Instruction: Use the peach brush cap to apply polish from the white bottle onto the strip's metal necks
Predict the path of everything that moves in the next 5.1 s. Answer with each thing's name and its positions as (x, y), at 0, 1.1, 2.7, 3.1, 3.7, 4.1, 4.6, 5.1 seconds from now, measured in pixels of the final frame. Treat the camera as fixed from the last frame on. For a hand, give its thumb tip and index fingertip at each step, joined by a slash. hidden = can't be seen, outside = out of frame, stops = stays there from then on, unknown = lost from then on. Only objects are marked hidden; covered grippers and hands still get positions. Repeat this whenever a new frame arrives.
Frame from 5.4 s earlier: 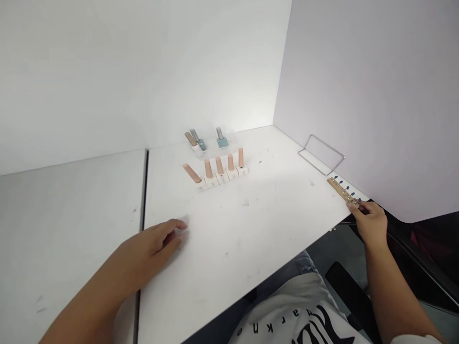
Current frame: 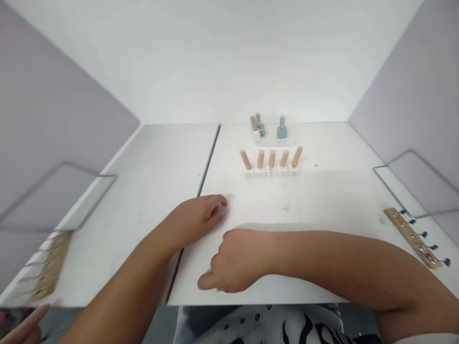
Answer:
wooden strip with metal necks and clear tips: (52, 266) (46, 272) (269, 205) (271, 206) (269, 211) stops
left hand: (225, 210)/(225, 209) (65, 289)/(33, 296) (253, 209)/(254, 203) (254, 211)/(256, 206) (241, 203)/(247, 196) (247, 172)/(246, 163) (247, 176)/(248, 170) (238, 179)/(243, 168)
right hand: (220, 285)/(214, 285) (226, 287)/(225, 276) unknown

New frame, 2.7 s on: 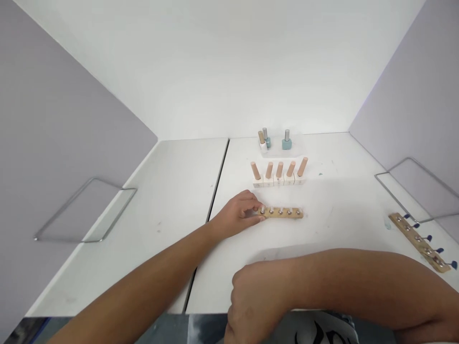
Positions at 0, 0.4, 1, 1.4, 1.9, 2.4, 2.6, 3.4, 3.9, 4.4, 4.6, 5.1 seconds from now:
peach brush cap: (256, 171) (256, 171) (256, 171) (256, 171) (256, 171) (255, 170) (255, 170) (255, 169) (257, 166) (257, 163) (258, 163) (296, 185)
left hand: (264, 217)/(265, 212) (265, 220)/(266, 215) (252, 212)/(258, 206) (257, 182)/(254, 174) (257, 187)/(257, 181) (248, 189)/(252, 179) (245, 186)/(250, 176) (243, 186)/(250, 175) (242, 186)/(249, 174) (242, 186)/(249, 174) (241, 185)/(246, 174) (246, 208)/(253, 204)

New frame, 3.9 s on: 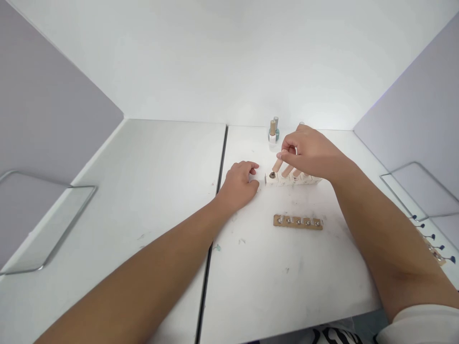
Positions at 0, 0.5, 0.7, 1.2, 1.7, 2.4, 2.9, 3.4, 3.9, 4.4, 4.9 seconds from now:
wooden strip with metal necks and clear tips: (298, 223) (298, 223) (298, 223) (298, 223) (299, 221) (300, 231) stops
peach brush cap: (279, 162) (281, 160) (285, 160) (329, 186) (306, 204) (302, 211) (304, 213) (309, 223) stops
left hand: (252, 183)/(258, 170) (252, 184)/(258, 169) (250, 182)/(255, 169) (262, 211)/(267, 205) (276, 225)/(277, 219) (276, 232)/(279, 229) stops
right hand: (280, 154)/(289, 162) (283, 149)/(295, 157) (288, 148)/(299, 156) (342, 176)/(347, 186) (316, 196)/(318, 204) (308, 201)/(310, 209) (312, 206)/(311, 209) (317, 224)/(316, 220) stops

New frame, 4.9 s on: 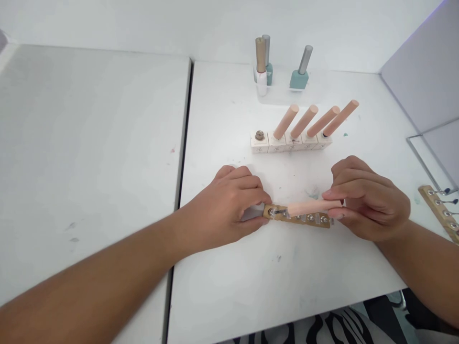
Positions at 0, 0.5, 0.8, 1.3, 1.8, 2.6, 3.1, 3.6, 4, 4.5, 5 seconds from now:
peach brush cap: (313, 206) (311, 211) (312, 206) (309, 216) (311, 209) (314, 216) (314, 212) (314, 209) (316, 210) (316, 210) (308, 210)
right hand: (326, 210)/(325, 207) (324, 217)/(322, 214) (324, 211)/(324, 206) (324, 219)/(323, 217) (324, 214)/(327, 211) (329, 220)/(330, 217) (329, 215)/(330, 215) (327, 216)/(330, 212) (329, 214)/(334, 216) (330, 215)/(333, 215) (321, 215)/(324, 217)

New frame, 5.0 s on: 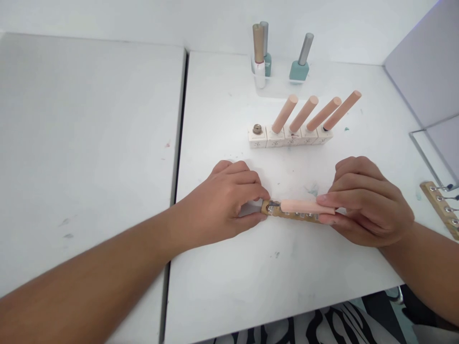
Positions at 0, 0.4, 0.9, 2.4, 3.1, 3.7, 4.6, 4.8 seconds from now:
peach brush cap: (306, 206) (305, 213) (307, 219) (312, 200) (333, 173) (265, 84) (257, 113) (258, 112)
right hand: (319, 211)/(322, 214) (322, 221)/(320, 220) (327, 227)/(323, 223) (323, 202)/(327, 205) (348, 173)/(355, 176) (274, 68)/(283, 88) (253, 106)/(274, 119) (252, 104)/(275, 116)

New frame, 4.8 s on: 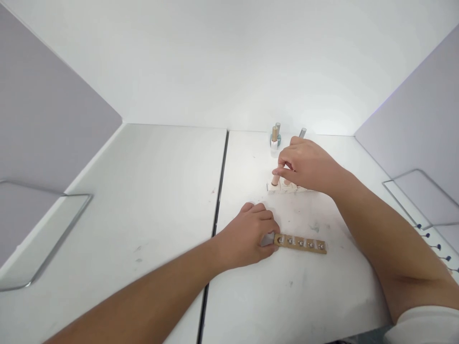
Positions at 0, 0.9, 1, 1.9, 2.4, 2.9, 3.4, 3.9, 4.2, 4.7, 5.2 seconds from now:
peach brush cap: (278, 175) (285, 169) (291, 168) (303, 225) (302, 223) (303, 223) (304, 222) (303, 221) (304, 222) (308, 216) (296, 166)
right hand: (274, 171)/(288, 177) (286, 161)/(301, 170) (296, 159)/(311, 168) (308, 215)/(317, 223) (306, 214)/(316, 223) (307, 213)/(316, 221) (309, 213)/(316, 219) (307, 213)/(315, 221) (309, 215)/(317, 223) (315, 212)/(322, 218) (301, 156)/(312, 167)

